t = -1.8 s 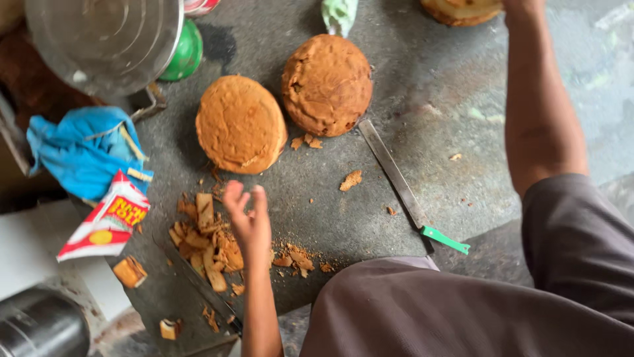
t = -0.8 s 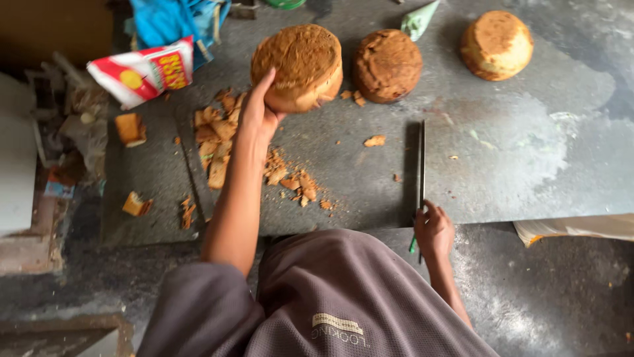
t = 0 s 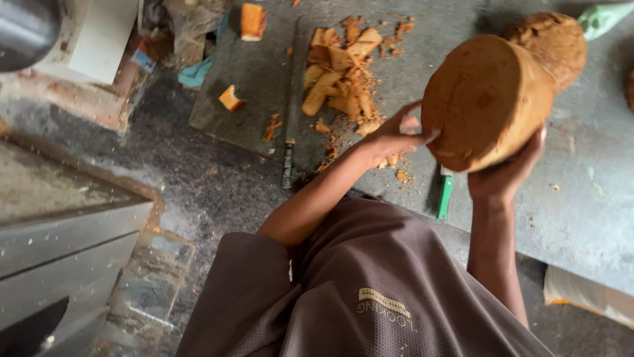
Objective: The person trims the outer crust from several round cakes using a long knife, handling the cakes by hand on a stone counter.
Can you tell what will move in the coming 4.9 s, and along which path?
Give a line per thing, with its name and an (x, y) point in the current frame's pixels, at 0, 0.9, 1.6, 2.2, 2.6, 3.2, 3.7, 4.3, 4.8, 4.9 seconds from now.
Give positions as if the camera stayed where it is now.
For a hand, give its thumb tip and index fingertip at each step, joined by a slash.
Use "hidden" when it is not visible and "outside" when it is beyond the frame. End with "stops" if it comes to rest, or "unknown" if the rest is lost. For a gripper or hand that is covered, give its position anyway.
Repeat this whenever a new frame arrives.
round golden-brown cake: (487, 103) (449, 97) (453, 101) (459, 99) (464, 102) (465, 106) (429, 117) (463, 104) (456, 106) (455, 113)
small cake offcut: (232, 98) (232, 98) (414, 276) hidden hidden hidden hidden hidden hidden hidden
greasy baking paper liner: hidden hidden hidden hidden hidden (457, 132) (426, 124) (467, 120) (460, 120) (460, 128)
left hand: (426, 131)/(415, 101) (211, 96)/(191, 86) (376, 212)/(377, 166) (513, 335)/(550, 299) (536, 270)/(565, 240) (446, 125)/(431, 89) (432, 98)/(403, 83) (460, 144)/(443, 98) (450, 148)/(427, 100) (449, 149)/(421, 94)
right hand: (529, 140)/(507, 106) (429, 142)/(459, 110) (431, 144)/(461, 117) (435, 148)/(463, 120) (450, 144)/(465, 124) (460, 144)/(466, 136) (467, 146)/(456, 148) (478, 129)/(485, 123) (472, 137)/(474, 130) (485, 139)/(477, 136)

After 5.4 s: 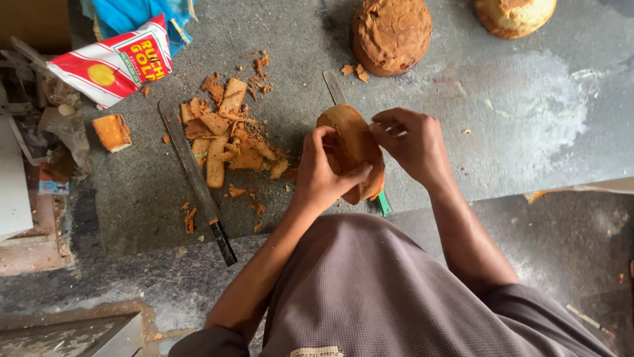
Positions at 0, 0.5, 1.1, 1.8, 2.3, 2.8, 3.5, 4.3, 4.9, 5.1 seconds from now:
round golden-brown cake: (352, 152) (346, 159) (319, 158) (306, 153) (289, 176) (84, 342) (190, 200) (160, 218) (206, 177) (233, 159)
long green-handled knife: (340, 102) (340, 102) (340, 102) (340, 102) (340, 102) (340, 102) (365, 132) (262, 137) (358, 124) (338, 129)
greasy baking paper liner: (376, 154) (362, 157) (324, 158) (348, 152) (393, 142) (86, 159) (81, 232) stops
left hand: (371, 167)/(335, 132) (357, 178)/(322, 138) (327, 156)/(277, 133) (291, 147)/(256, 133) (249, 189)/(244, 151) (50, 355)/(39, 293) (135, 186)/(154, 149) (104, 209)/(129, 171) (138, 182)/(164, 145) (170, 157)/(185, 120)
right hand: (376, 129)/(379, 120) (373, 137)/(371, 136) (342, 137)/(337, 143) (383, 126)/(370, 129) (436, 73)/(424, 83) (129, 237)/(92, 229) (377, 155)/(376, 145) (292, 159)/(285, 147) (371, 148)/(369, 131) (352, 158)/(347, 141)

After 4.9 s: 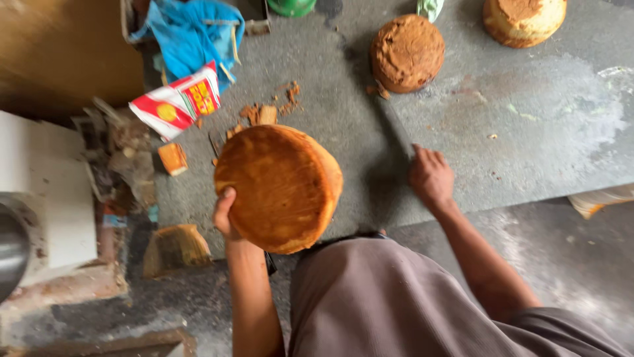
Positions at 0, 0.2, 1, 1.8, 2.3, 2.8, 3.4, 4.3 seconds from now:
round golden-brown cake: (278, 188) (310, 171) (354, 132) (347, 131) (349, 132) (348, 132) (352, 126) (357, 123)
long green-handled knife: (404, 139) (383, 144) (402, 148) (376, 134) (382, 152) (346, 117) (386, 142) (372, 144)
left hand: (229, 192)/(245, 163) (258, 169)/(264, 142) (341, 125)/(323, 104) (323, 125)/(310, 114) (324, 123)/(311, 113) (321, 124)/(310, 114) (323, 124)/(316, 108) (324, 123)/(317, 108)
right hand: (415, 161)/(412, 145) (397, 171)/(392, 156) (405, 170)/(400, 169) (390, 157)/(397, 176) (392, 170)/(400, 188) (375, 153)/(382, 154) (394, 162)/(401, 177) (384, 168)/(394, 188)

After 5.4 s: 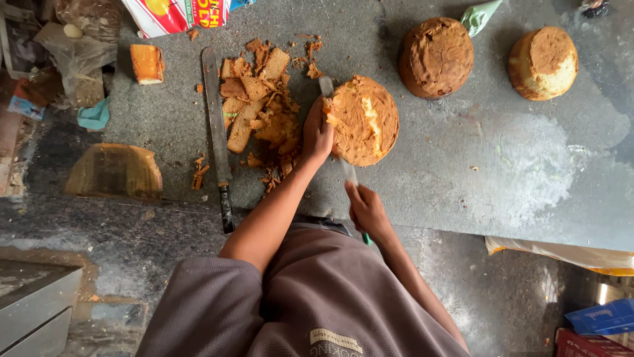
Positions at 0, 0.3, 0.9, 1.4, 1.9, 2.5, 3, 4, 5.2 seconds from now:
round golden-brown cake: (361, 120) (365, 120) (368, 119) (368, 119) (368, 119) (365, 115) (365, 115) (373, 117) (346, 120)
long green-handled knife: (346, 164) (385, 139) (384, 148) (368, 144) (366, 150) (364, 170) (354, 153) (426, 135) (385, 170)
large thin slice of brown crust: (352, 121) (380, 118) (419, 124) (419, 124) (419, 124) (419, 124) (419, 124) (419, 124) (379, 112)
left hand: (329, 109)/(326, 91) (316, 101)/(315, 85) (308, 133)/(302, 109) (327, 132)/(320, 109) (306, 120)/(302, 107) (339, 150)/(324, 120) (340, 145)/(326, 117) (378, 153)/(367, 113) (335, 114)/(307, 83)
right hand: (348, 187)/(352, 209) (389, 166)/(382, 185) (384, 165)/(384, 187) (372, 167)/(372, 188) (368, 171)/(371, 194) (364, 189)/(367, 212) (357, 175)/(362, 198) (420, 164)/(424, 163) (386, 199)/(393, 187)

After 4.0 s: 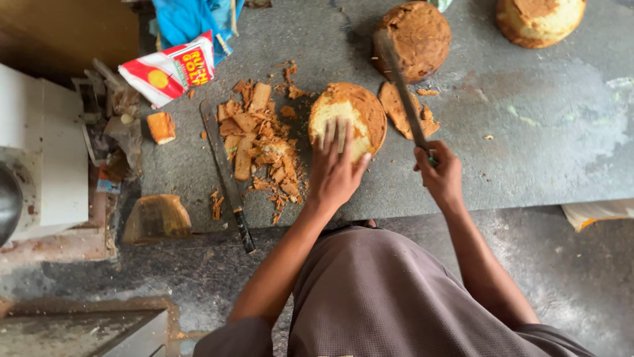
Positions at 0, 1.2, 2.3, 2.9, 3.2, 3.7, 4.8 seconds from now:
round golden-brown cake: (348, 122) (321, 134) (321, 137) (320, 139) (323, 138) (318, 139) (326, 132)
long green-handled knife: (412, 119) (387, 164) (387, 129) (371, 160) (358, 143) (362, 156) (355, 157)
large thin slice of brown crust: (407, 111) (360, 113) (254, 117) stops
left hand: (364, 152)/(342, 120) (307, 133)/(281, 114) (312, 171)/(288, 133) (328, 160)/(301, 118) (336, 150)/(312, 114) (326, 153)/(269, 99) (336, 146)/(270, 92)
right hand: (415, 150)/(420, 147) (397, 191)/(401, 178) (393, 156)/(393, 145) (382, 185)/(378, 168) (373, 169)/(372, 153) (368, 176)/(369, 154) (359, 177)/(362, 153)

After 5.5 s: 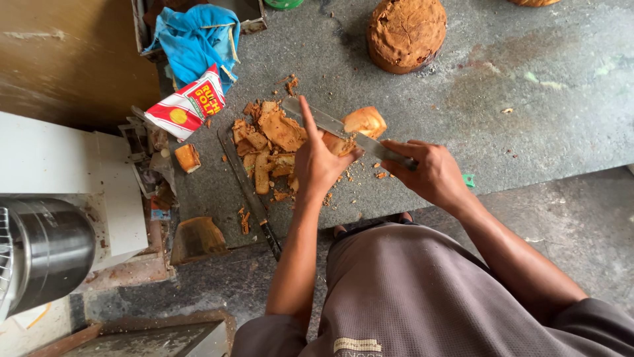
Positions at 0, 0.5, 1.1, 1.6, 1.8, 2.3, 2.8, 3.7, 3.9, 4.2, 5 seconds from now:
round golden-brown cake: (353, 134) (342, 138) (351, 130) (345, 125) (353, 127) (343, 131) (357, 125) (360, 120) (369, 119) (349, 126) (350, 122)
long green-handled knife: (376, 149) (388, 149) (390, 143) (386, 150) (379, 145) (382, 142) (396, 148) (406, 148) (404, 146) (398, 149) (390, 133)
left hand: (361, 150)/(298, 103) (351, 150)/(290, 110) (364, 137)/(297, 95) (360, 133)/(290, 91) (365, 148)/(298, 102) (355, 145)/(285, 106) (371, 134)/(295, 93) (365, 131)/(297, 88) (376, 141)/(314, 91) (357, 142)/(287, 110) (366, 135)/(297, 103)
right hand: (391, 169)/(387, 146) (405, 170)/(404, 151) (400, 163)/(401, 139) (395, 167)/(396, 142) (388, 164)/(389, 139) (400, 164)/(399, 141) (409, 168)/(408, 146) (420, 170)/(420, 146) (412, 165)/(413, 143) (414, 175)/(414, 150) (405, 153)/(408, 130)

